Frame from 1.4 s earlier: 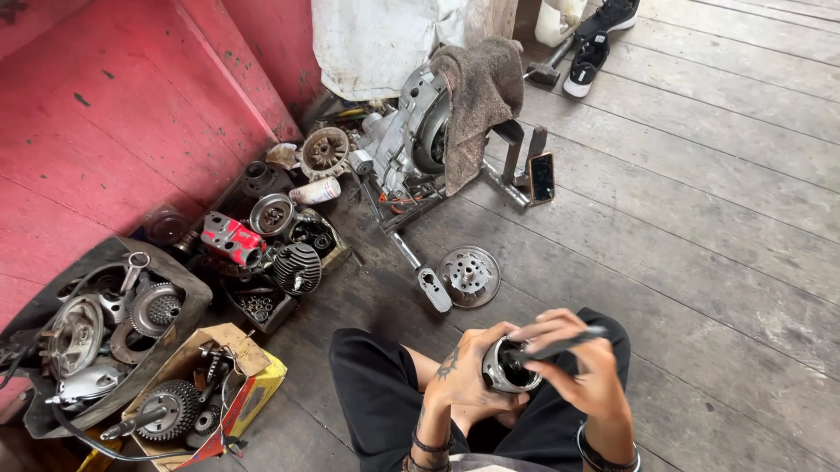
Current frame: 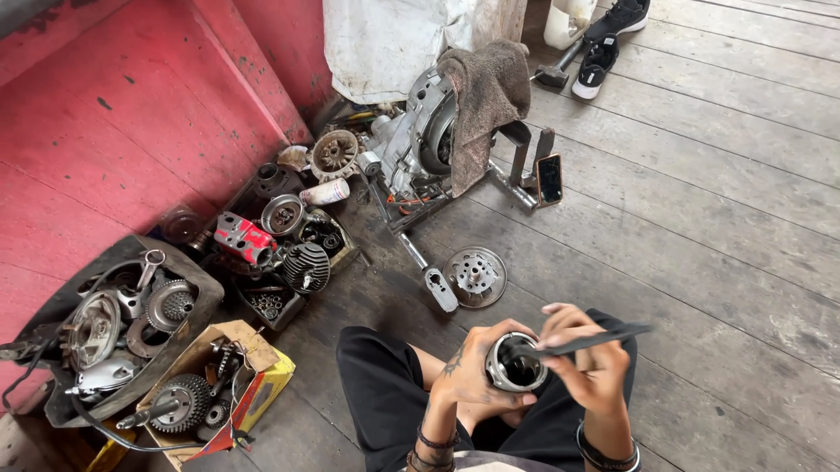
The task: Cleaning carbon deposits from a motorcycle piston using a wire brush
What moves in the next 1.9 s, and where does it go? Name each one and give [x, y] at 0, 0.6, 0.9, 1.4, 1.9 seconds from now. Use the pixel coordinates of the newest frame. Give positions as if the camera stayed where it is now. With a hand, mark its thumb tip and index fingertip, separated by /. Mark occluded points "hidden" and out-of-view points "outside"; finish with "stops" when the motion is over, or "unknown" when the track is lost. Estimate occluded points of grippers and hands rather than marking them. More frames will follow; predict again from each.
dark-handled wire brush: [580, 344] [546, 355] [572, 365] [550, 368] [547, 362]
right hand: [536, 361]/[547, 345] [522, 373]/[527, 361] [524, 377]/[534, 365] [518, 378]/[526, 366] [518, 376]/[526, 366]

